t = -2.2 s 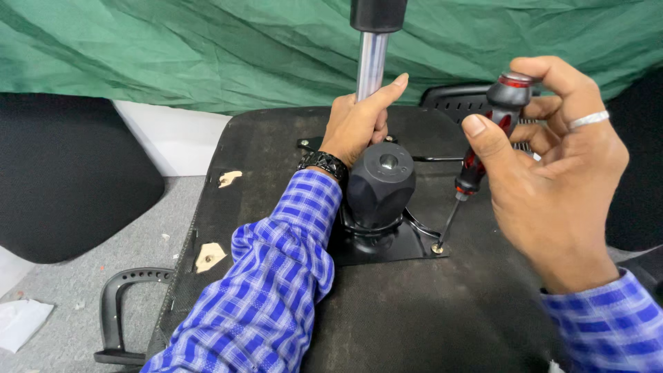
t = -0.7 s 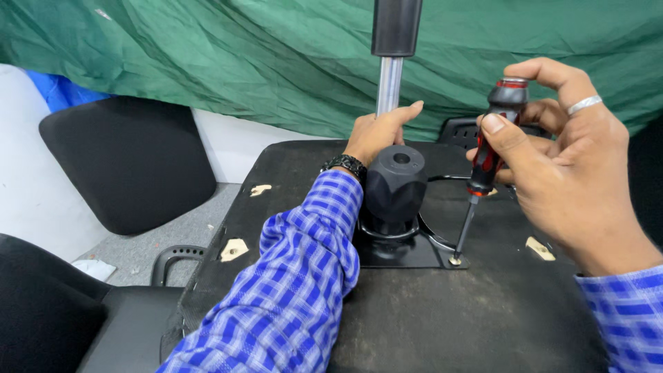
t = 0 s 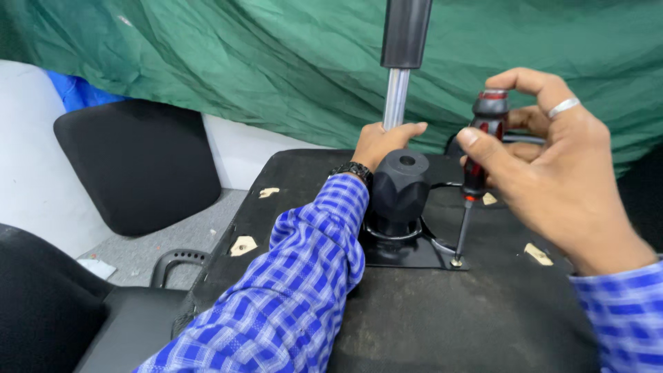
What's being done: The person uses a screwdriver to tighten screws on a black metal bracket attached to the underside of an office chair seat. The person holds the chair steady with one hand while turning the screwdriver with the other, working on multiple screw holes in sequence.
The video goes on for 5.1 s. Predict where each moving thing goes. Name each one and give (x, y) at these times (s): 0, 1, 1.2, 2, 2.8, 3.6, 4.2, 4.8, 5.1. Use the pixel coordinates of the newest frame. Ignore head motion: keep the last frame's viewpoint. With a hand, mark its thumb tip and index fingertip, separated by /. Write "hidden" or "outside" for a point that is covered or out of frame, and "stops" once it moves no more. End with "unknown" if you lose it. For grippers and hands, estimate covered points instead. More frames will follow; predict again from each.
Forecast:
red and black screwdriver: (477, 173) (493, 190) (486, 188) (481, 186) (487, 184) (479, 184) (478, 187) (493, 182) (491, 187)
left hand: (422, 126)/(406, 143) (410, 140)/(392, 151) (410, 141)/(391, 152) (407, 141)/(393, 148) (393, 160)/(389, 159) (399, 162)/(390, 146) (402, 167)/(393, 149) (395, 160)/(386, 147) (399, 163)/(383, 153)
right hand: (466, 137)/(492, 89) (491, 156)/(511, 99) (496, 151)/(494, 101) (490, 141)/(505, 97) (482, 133)/(506, 94) (492, 139)/(496, 95) (486, 146)/(492, 104) (508, 141)/(521, 96) (496, 148)/(520, 97)

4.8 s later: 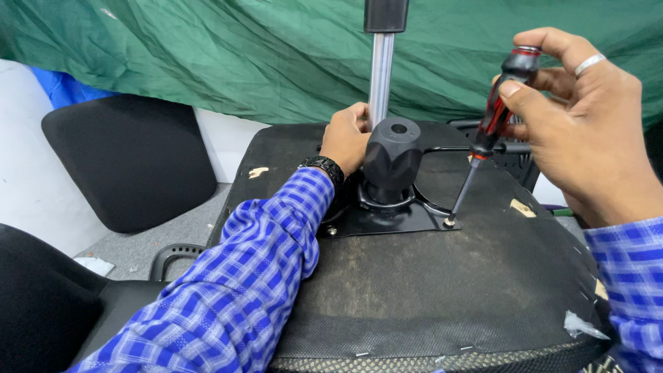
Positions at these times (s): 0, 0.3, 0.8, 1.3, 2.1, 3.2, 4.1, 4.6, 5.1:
red and black screwdriver: (489, 133) (488, 135) (477, 133) (479, 136) (481, 129) (480, 129) (480, 131) (474, 131) (493, 129)
left hand: (389, 131)/(379, 120) (393, 133)/(377, 125) (383, 131)/(365, 133) (390, 132)/(367, 132) (378, 138)/(364, 133) (385, 146)/(368, 138) (383, 148)/(366, 142) stops
right hand: (503, 89)/(515, 44) (493, 93)/(515, 41) (476, 95)/(496, 41) (482, 90)/(499, 39) (487, 88)/(501, 40) (493, 80)/(498, 43) (485, 82)/(496, 36) (500, 86)/(497, 43) (524, 77)/(529, 37)

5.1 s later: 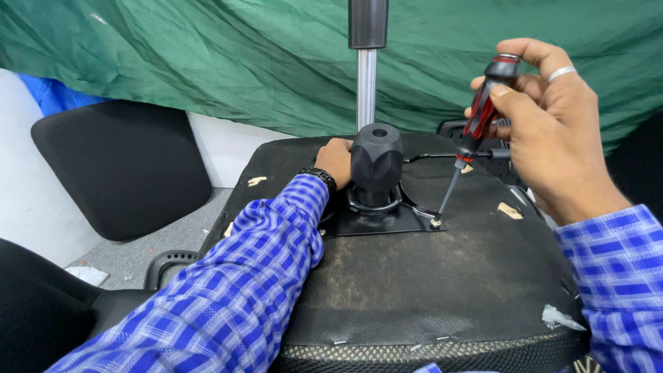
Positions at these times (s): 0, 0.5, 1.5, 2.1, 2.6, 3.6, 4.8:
left hand: (371, 152)/(359, 148) (371, 152)/(359, 148) (373, 151)/(362, 145) (373, 152)/(363, 148) (372, 153)/(362, 149) (370, 154)/(361, 153) (454, 173)/(451, 165)
right hand: (498, 87)/(501, 50) (485, 81)/(483, 51) (478, 80)/(492, 46) (481, 78)/(480, 46) (478, 86)/(480, 45) (451, 86)/(466, 46) (459, 84)/(472, 48)

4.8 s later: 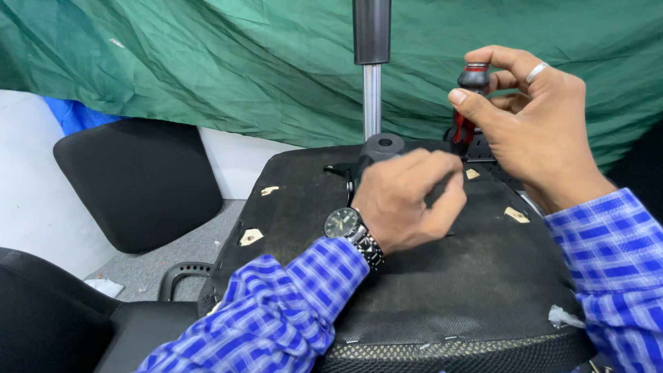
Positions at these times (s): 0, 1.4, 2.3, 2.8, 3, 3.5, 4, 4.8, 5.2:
left hand: (454, 182)/(452, 175) (436, 189)/(451, 157) (417, 162)/(388, 121) (243, 127)/(290, 124) (323, 145)/(299, 133) (348, 190)/(328, 180) (327, 143)/(319, 150) (229, 120)/(261, 158) (230, 109)/(290, 114)
right hand: (457, 96)/(468, 62) (473, 87)/(471, 63) (478, 83)/(475, 62) (470, 85)/(468, 60) (472, 86)/(470, 61) (462, 87)/(459, 63) stops

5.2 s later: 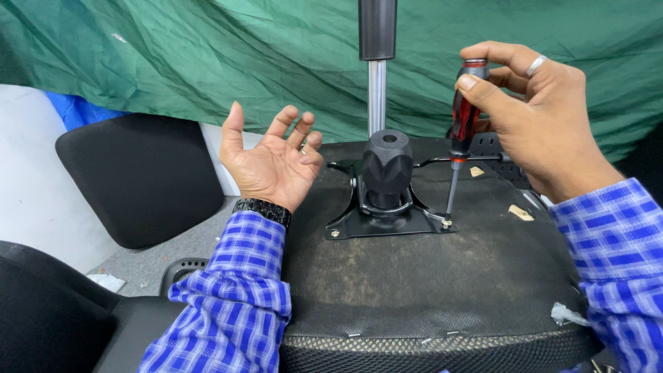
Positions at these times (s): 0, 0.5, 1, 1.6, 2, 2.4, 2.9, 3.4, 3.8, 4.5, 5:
left hand: (232, 104)/(292, 110) (211, 118)/(286, 104) (164, 153)/(229, 112) (202, 92)/(241, 83) (374, 140)/(350, 135) (395, 135)/(357, 69) (388, 147)/(334, 120) (437, 176)/(420, 178) (435, 200)/(442, 173) (448, 194)/(456, 174) (446, 185)/(456, 168)
right hand: (464, 84)/(463, 57) (464, 80)/(461, 56) (459, 82)/(457, 55) (460, 83)/(459, 56) (460, 83)/(459, 56) (459, 84)/(456, 56) (459, 82)/(456, 55) (459, 88)/(469, 55) (496, 86)/(492, 55) (472, 90)/(469, 57) (469, 88)/(472, 54)

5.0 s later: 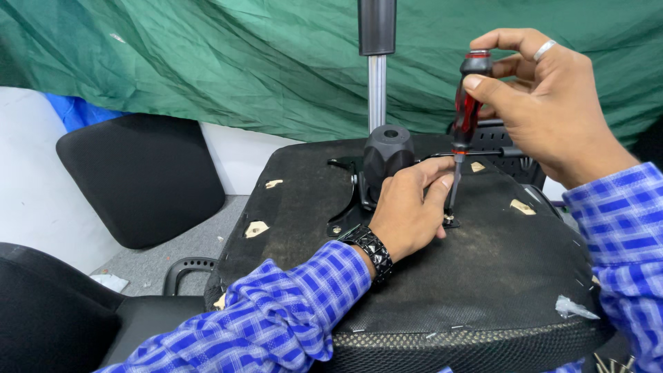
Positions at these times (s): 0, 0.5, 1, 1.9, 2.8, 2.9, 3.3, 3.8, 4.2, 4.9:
left hand: (448, 179)/(458, 162) (459, 167)/(462, 162) (470, 177)/(452, 145) (479, 104)/(478, 66) (483, 124)/(474, 83) (483, 125)/(483, 104) (486, 124)/(479, 105) (481, 129)/(450, 111) (478, 129)/(460, 103) (483, 128)/(464, 97)
right hand: (470, 81)/(473, 47) (472, 77)/(474, 48) (487, 63)/(483, 43) (508, 53)/(486, 46) (482, 50)/(473, 45) (481, 48)/(471, 43) (480, 46)/(473, 43) (484, 44)/(472, 43) stops

